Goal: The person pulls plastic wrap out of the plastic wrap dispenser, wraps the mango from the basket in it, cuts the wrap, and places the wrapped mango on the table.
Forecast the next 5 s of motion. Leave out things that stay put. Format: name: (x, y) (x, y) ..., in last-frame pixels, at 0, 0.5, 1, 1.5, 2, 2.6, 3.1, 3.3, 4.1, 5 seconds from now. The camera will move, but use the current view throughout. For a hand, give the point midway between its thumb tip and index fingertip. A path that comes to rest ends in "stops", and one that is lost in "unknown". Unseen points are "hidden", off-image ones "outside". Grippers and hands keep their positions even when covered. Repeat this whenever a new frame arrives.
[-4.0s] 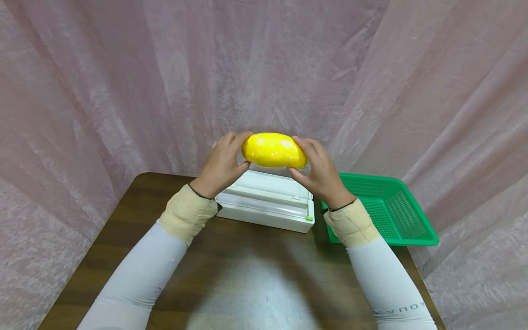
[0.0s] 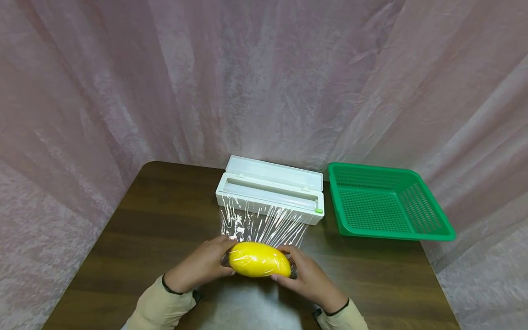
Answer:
yellow mango: (258, 259) (258, 259) (261, 257) (263, 253) (262, 247) (260, 244) (260, 241) (261, 240) (261, 233) (263, 226)
clear plastic wrap sheet: (262, 227) (263, 228) (264, 228) (264, 227) (264, 224) (263, 221) (263, 220) (263, 220) (263, 217) (264, 214)
left hand: (235, 256) (233, 253) (258, 255) (261, 250) (262, 241) (259, 239) (257, 235) (257, 233) (259, 224) (258, 226)
right hand: (271, 262) (270, 260) (270, 257) (274, 249) (266, 247) (267, 242) (267, 237) (265, 241) (263, 239) (267, 229)

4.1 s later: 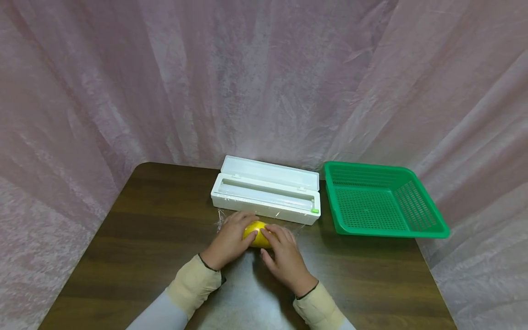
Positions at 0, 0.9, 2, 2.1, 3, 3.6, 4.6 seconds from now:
yellow mango: (257, 234) (260, 226) (260, 222) (260, 222) (263, 221) (265, 215) (266, 205)
clear plastic wrap sheet: (259, 217) (260, 214) (260, 212) (261, 212) (263, 212) (265, 208) (266, 203)
left hand: (256, 225) (255, 227) (254, 222) (254, 222) (253, 220) (251, 212) (251, 204)
right hand: (259, 239) (263, 230) (264, 224) (264, 224) (268, 222) (271, 213) (280, 210)

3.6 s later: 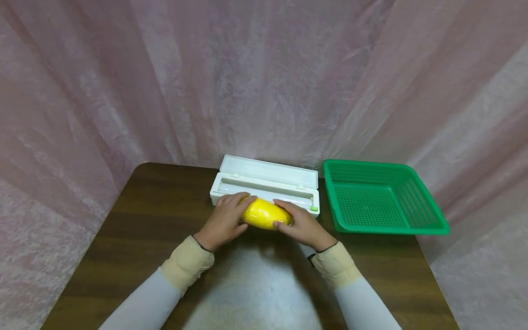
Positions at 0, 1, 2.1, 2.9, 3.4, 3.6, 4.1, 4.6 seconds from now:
yellow mango: (264, 214) (265, 204) (266, 191) (270, 180) (270, 174) (270, 172) (271, 168) (272, 164)
clear plastic wrap sheet: (264, 207) (265, 202) (266, 194) (269, 188) (270, 185) (269, 184) stops
left hand: (250, 211) (250, 204) (244, 190) (246, 178) (246, 173) (246, 171) (247, 167) (246, 163)
right hand: (271, 212) (280, 209) (283, 196) (286, 185) (288, 179) (288, 177) (289, 172) (291, 169)

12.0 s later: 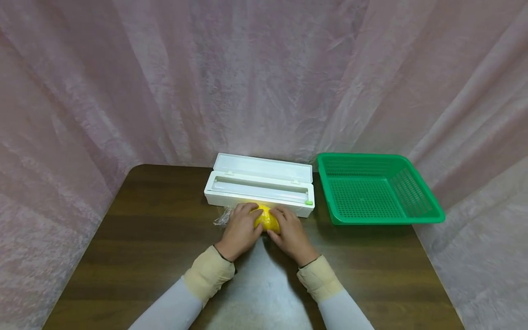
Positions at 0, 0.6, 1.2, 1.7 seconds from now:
left hand: (260, 216) (273, 207) (298, 200) unknown
right hand: (268, 219) (303, 204) (305, 199) unknown

